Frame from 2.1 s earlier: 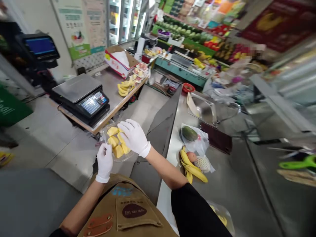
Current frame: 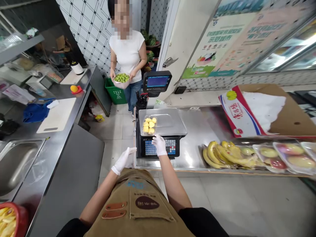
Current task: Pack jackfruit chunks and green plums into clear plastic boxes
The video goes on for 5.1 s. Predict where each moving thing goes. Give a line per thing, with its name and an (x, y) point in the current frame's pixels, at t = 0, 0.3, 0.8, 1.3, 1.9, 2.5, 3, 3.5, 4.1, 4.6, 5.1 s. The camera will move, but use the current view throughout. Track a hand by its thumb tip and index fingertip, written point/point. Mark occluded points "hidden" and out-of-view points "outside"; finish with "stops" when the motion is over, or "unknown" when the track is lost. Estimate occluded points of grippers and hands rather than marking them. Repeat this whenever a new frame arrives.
clear plastic box filled with jackfruit: (149, 125) (149, 125) (150, 125) (125, 147) outside outside outside outside outside outside outside
left hand: (130, 147)/(137, 149) (131, 145)/(138, 149) (122, 146)/(128, 150) (114, 176)/(117, 176) outside outside outside outside outside outside outside
right hand: (154, 133)/(156, 136) (157, 134)/(156, 138) (150, 128)/(147, 135) (131, 153)/(136, 160) outside outside outside unknown

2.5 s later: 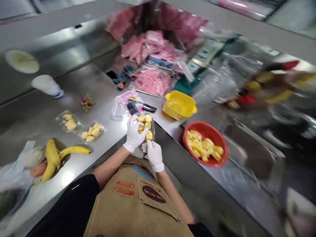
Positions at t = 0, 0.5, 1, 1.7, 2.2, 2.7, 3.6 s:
clear plastic box filled with jackfruit: (145, 127) (98, 161) (99, 175) (176, 134) (175, 139) (176, 143) hidden
left hand: (145, 128)/(143, 126) (101, 154)/(100, 157) (102, 175)/(102, 174) (174, 130)/(163, 123) (170, 131)/(167, 130) (170, 136)/(169, 136) unknown
right hand: (147, 137)/(143, 145) (112, 164)/(121, 163) unknown

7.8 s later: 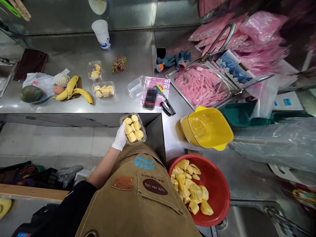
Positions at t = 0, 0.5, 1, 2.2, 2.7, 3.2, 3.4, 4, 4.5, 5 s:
clear plastic box filled with jackfruit: hidden (129, 117) (124, 109) (127, 110) (127, 110) (111, 92) (105, 90) (101, 82) stops
clear plastic clamshell box: (136, 87) (136, 87) (136, 87) (136, 87) (136, 87) (136, 87) (136, 87) (132, 91) (134, 92) (130, 94)
clear plastic clamshell box: hidden hidden hidden hidden hidden hidden hidden (136, 90) (139, 88) (145, 75)

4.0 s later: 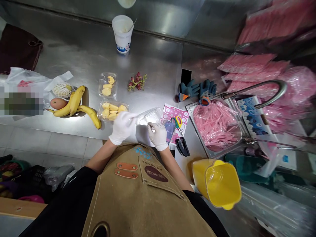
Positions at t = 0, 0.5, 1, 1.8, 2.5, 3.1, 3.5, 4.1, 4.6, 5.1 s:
clear plastic clamshell box: (147, 123) (149, 126) (145, 128) (173, 191) (182, 192) (205, 200) (212, 211) (215, 210) stops
clear plastic clamshell box: (150, 118) (154, 118) (167, 112) (147, 128) (147, 128) (147, 128) hidden hidden hidden hidden
yellow jackfruit chunk: hidden hidden hidden hidden hidden (186, 209) outside outside (228, 215) (218, 209)
left hand: (131, 117)/(134, 114) (147, 122)/(148, 122) (151, 126)/(149, 125) (181, 179)/(185, 194) (202, 196)/(197, 198) (234, 205)/(224, 214) (242, 213)/(233, 223) (242, 206)/(239, 220) (245, 208)/(239, 218) (241, 205)/(236, 223)
right hand: (148, 125)/(147, 124) (152, 127)/(150, 125) (171, 126)/(168, 123) (181, 233)/(183, 225) (178, 224)/(179, 215) (185, 208)/(185, 207) outside outside (228, 218)/(234, 216) (215, 214)/(221, 204)

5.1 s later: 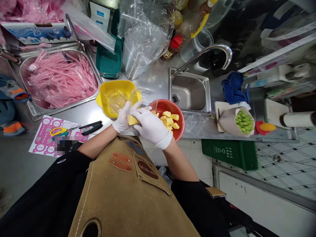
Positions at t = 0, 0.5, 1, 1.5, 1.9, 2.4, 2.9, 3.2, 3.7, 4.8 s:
clear plastic clamshell box: (142, 111) (143, 112) (137, 104) (137, 104) (136, 104) (136, 104) (126, 103) (127, 104) (133, 106) (140, 109)
yellow jackfruit chunk: (133, 120) (133, 121) (132, 115) (129, 116) (129, 117) (130, 117) (124, 117) (125, 117) (129, 119) (132, 120)
yellow jackfruit chunk: hidden hidden hidden hidden hidden hidden hidden hidden (157, 119) (141, 121)
left hand: (129, 97)/(145, 100) (129, 98)/(146, 100) (121, 97)/(138, 94) (120, 98)/(139, 94) (119, 96)/(138, 94) (120, 97)/(139, 96) (115, 93)/(136, 93) (115, 93)/(136, 93) (119, 95)/(140, 97) (125, 99)/(139, 96)
right hand: (137, 124)/(129, 116) (134, 124)/(129, 116) (133, 118)/(131, 110) (129, 121)/(127, 113) (130, 120)/(124, 115) (129, 120)/(124, 113) (187, 110)/(186, 105) (156, 121)/(154, 116) (158, 120)/(156, 114) (141, 122)/(139, 119)

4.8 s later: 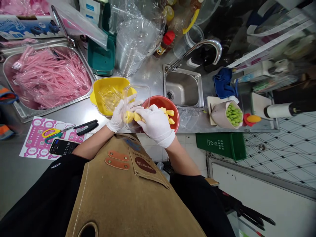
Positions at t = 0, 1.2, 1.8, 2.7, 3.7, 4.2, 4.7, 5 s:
yellow jackfruit chunk: hidden hidden hidden (147, 116) (137, 104) stops
left hand: (120, 95)/(134, 93) (116, 92)/(134, 94) (118, 92)/(136, 94) (118, 92)/(134, 93) (125, 95)/(134, 95) (127, 96)/(135, 95) (124, 96)/(134, 95) (118, 94)/(132, 93)
right hand: (137, 119)/(135, 115) (149, 122)/(148, 119) (144, 124)/(146, 121) (147, 119)/(145, 117) (139, 106)/(134, 99) (140, 105)/(139, 102) (136, 106)/(138, 103) (177, 90)/(174, 84)

